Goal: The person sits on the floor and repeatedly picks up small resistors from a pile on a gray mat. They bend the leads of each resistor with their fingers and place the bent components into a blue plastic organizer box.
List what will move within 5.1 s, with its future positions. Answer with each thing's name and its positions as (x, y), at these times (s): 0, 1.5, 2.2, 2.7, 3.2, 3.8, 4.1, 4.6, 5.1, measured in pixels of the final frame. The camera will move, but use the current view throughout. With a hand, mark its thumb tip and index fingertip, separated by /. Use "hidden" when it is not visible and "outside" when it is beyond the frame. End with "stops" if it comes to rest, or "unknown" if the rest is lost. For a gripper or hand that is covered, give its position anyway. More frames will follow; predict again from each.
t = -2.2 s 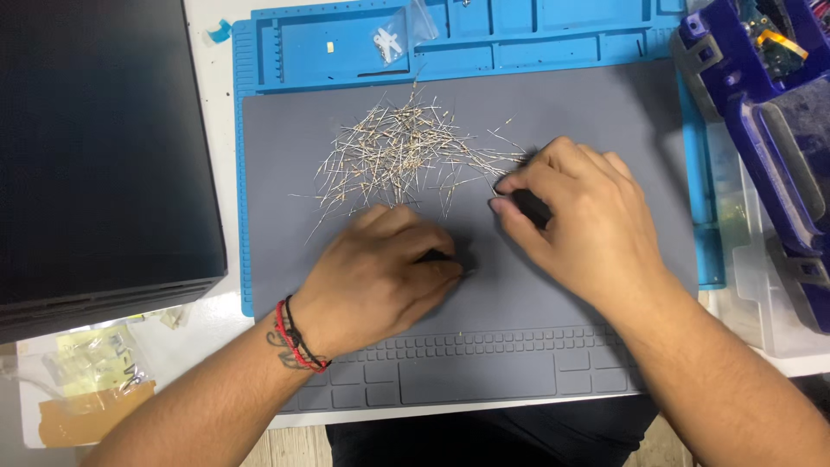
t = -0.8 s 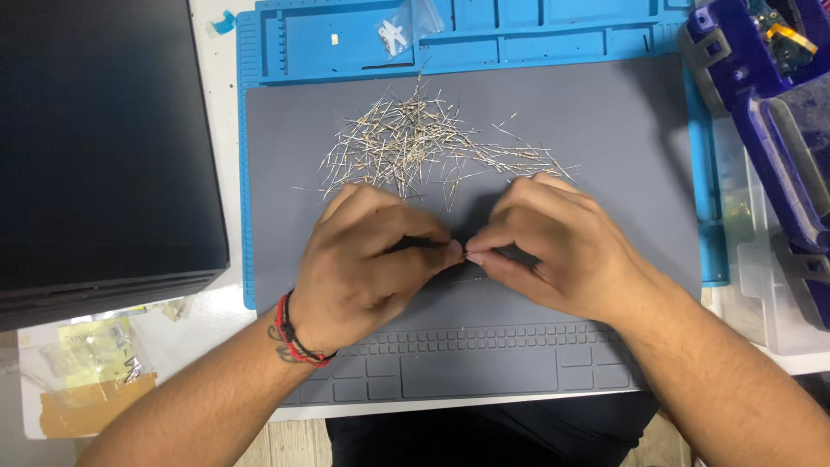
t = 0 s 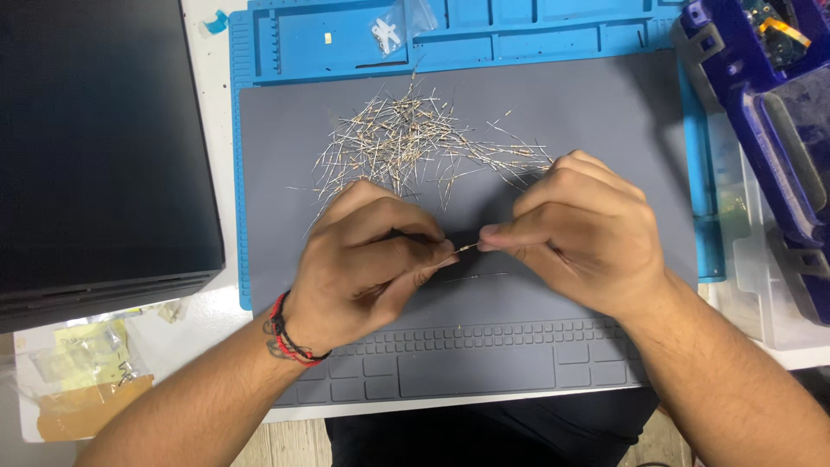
small beige resistor with wire leads: (466, 248) (458, 242) (456, 230) (464, 245) (469, 251) (457, 231) (472, 261) (472, 276) (471, 277)
left hand: (449, 255)/(447, 261) (449, 235)/(432, 239) (435, 236)/(425, 244) (443, 248)/(440, 248) (448, 253)/(447, 259) (438, 240)/(422, 247) (452, 262)/(460, 260) (459, 292)/(449, 281) (451, 247)/(437, 232)
right hand: (484, 232)/(492, 238) (465, 242)/(475, 239) (474, 241)/(476, 214) (470, 244)/(487, 244) (479, 252)/(488, 245) (522, 204)/(537, 208) (550, 160)/(555, 155) (509, 171)/(523, 168) (513, 194)/(522, 183)

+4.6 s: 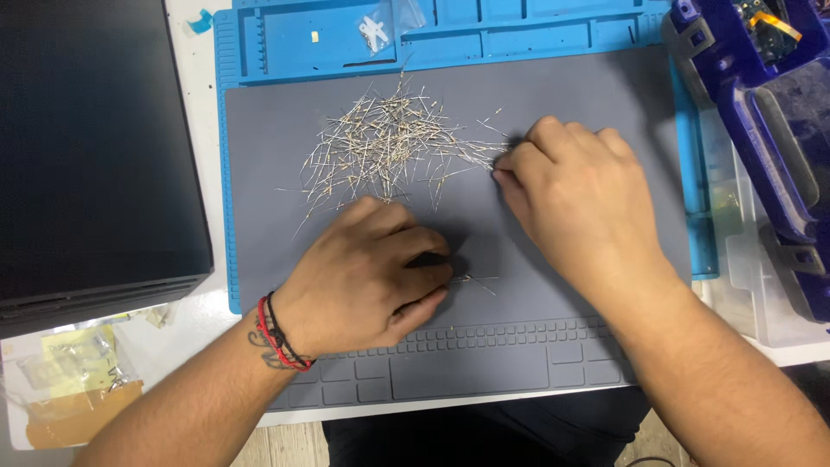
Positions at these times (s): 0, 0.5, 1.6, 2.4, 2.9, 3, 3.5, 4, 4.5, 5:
small beige resistor with wire leads: (466, 279) (466, 279) (462, 277) (469, 237) outside hidden hidden hidden hidden hidden
small beige resistor with wire leads: (464, 275) (463, 276) (462, 277) (469, 236) outside hidden hidden hidden hidden hidden
small beige resistor with wire leads: (494, 170) (490, 184) (462, 275) (468, 236) outside hidden hidden hidden hidden hidden
left hand: (451, 291)/(441, 280) (443, 246)/(428, 231) (443, 276)/(440, 271) (438, 267)/(435, 238) (437, 247)/(429, 223) (443, 247)/(434, 224) (442, 253)/(439, 233) (415, 409)/(400, 361) (290, 396)/(272, 362) (476, 288)/(448, 252)
right hand: (501, 168)/(515, 165) (505, 191)/(514, 180) (469, 288)/(469, 265) (469, 225)/(487, 229) outside outside outside outside outside (468, 327)/(489, 228)

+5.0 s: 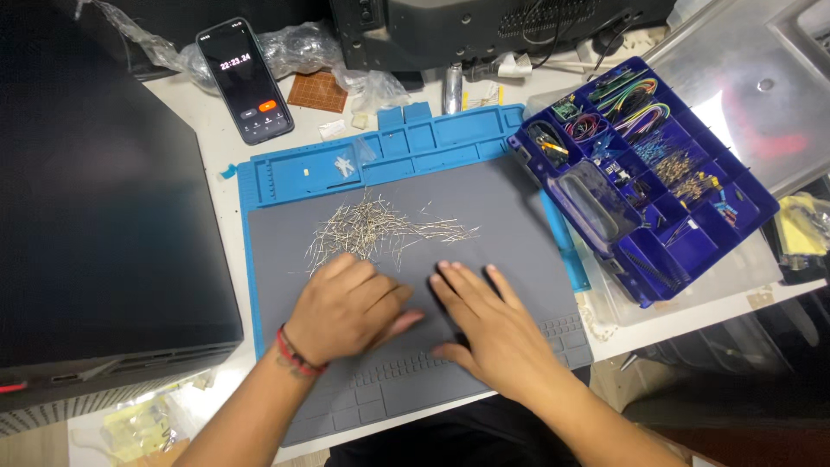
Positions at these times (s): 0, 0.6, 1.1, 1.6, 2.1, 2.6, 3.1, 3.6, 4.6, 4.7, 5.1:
small beige resistor with wire leads: hidden hidden hidden hidden hidden hidden (459, 233) (410, 277) stops
left hand: (424, 314)/(405, 295) (399, 308)/(384, 296) (398, 303)/(382, 299) (397, 302)/(384, 298) (395, 301)/(375, 303) (400, 302)/(379, 305) (402, 306)/(381, 304) (405, 285)/(401, 274) (401, 274)/(383, 290) (402, 276)/(386, 289) (401, 279)/(397, 279)
right hand: (433, 353)/(433, 278) (500, 348)/(550, 291) (453, 316)/(494, 245) (450, 314)/(483, 243) (465, 295)/(510, 236) (470, 238)/(471, 225) (468, 232)/(473, 218) (419, 276)/(417, 266) (423, 276)/(425, 267) (424, 277)/(427, 268) (422, 279)/(421, 264)

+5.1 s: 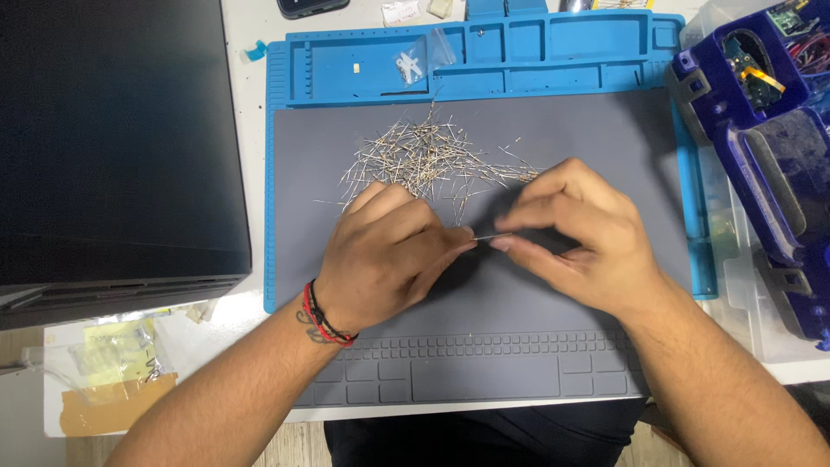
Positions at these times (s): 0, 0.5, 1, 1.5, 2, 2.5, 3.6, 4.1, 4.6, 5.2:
small beige resistor with wire leads: (477, 239) (480, 240) (475, 244) (460, 243) hidden hidden hidden hidden hidden (472, 224)
small beige resistor with wire leads: hidden hidden hidden (558, 215) (553, 215) (483, 243) (492, 240) (471, 241) (498, 213) (475, 223)
left hand: (470, 238)/(465, 237) (468, 240)/(470, 241) (462, 239)/(454, 249) (450, 241)/(444, 250) (468, 264)/(421, 277) (481, 254)/(464, 237) (471, 245)/(447, 255) (432, 197)/(431, 205) (445, 214)/(444, 218) (460, 227)/(461, 220)
right hand: (496, 242)/(500, 222) (495, 239)/(498, 233) (489, 246)/(497, 241) (580, 164)/(573, 160) (555, 219)/(566, 213) (491, 246)/(496, 244) (502, 239)/(508, 232) (482, 244)/(473, 236) (504, 220)/(506, 214) (492, 233)/(493, 217)

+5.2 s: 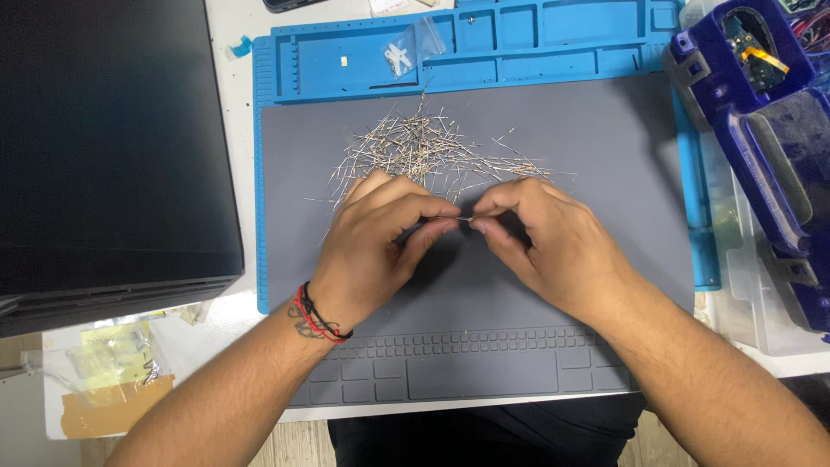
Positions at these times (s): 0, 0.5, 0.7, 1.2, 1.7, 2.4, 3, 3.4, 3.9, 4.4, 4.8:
small beige resistor with wire leads: (464, 218) (463, 228) (455, 230) (456, 225) (435, 195) (470, 223) stops
small beige resistor with wire leads: (467, 218) (463, 228) (455, 230) (456, 225) (435, 195) (470, 223) stops
small beige resistor with wire leads: hidden hidden hidden (551, 197) (489, 219) (474, 223) stops
left hand: (452, 222)/(453, 215) (454, 227)/(456, 230) (444, 228)/(448, 235) (449, 224)/(446, 230) (432, 198)/(434, 200) (460, 229)/(466, 226) (464, 235)/(466, 223) (460, 231)/(458, 227) (469, 241)/(462, 230) (454, 224)/(453, 228) (459, 230)/(455, 236)
right hand: (485, 227)/(486, 211) (491, 225)/(484, 194) (557, 195)/(556, 185) (559, 198)/(566, 194) (495, 228)/(509, 199) (477, 227)/(501, 164) (488, 217)/(482, 219) (493, 214)/(490, 215) (491, 220)/(487, 217) (487, 220)/(486, 202) (481, 224)/(482, 221)

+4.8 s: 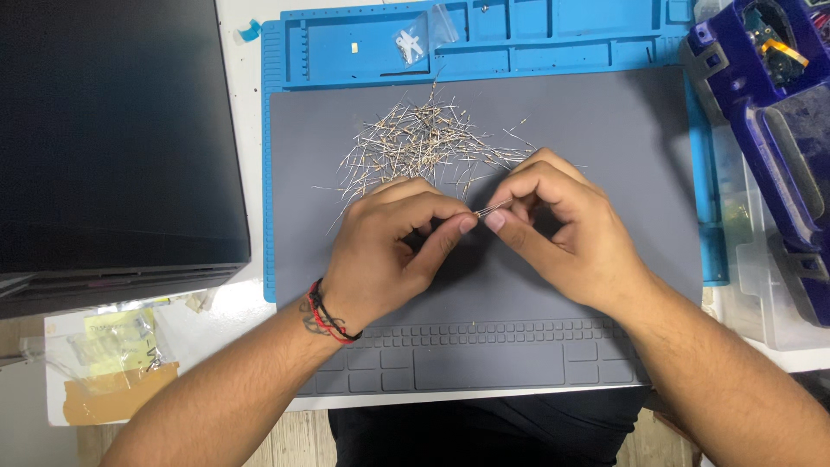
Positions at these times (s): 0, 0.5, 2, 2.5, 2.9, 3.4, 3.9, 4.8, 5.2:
small beige resistor with wire leads: (481, 213) (484, 214) (486, 222) (482, 222) (482, 218) (481, 219) (612, 200) hidden hidden
small beige resistor with wire leads: (481, 213) (484, 214) (486, 222) (482, 222) (482, 218) (481, 219) (612, 200) hidden hidden
small beige resistor with wire leads: (482, 213) (485, 214) (486, 222) (482, 222) (482, 218) (481, 219) (612, 200) hidden hidden
right hand: (492, 215)/(493, 212) (493, 215)/(504, 212) (495, 217)/(495, 220) (492, 220)/(490, 223) (494, 214)/(492, 214) (477, 231)/(477, 208) (648, 190)/(651, 186) outside (568, 178)/(565, 159)

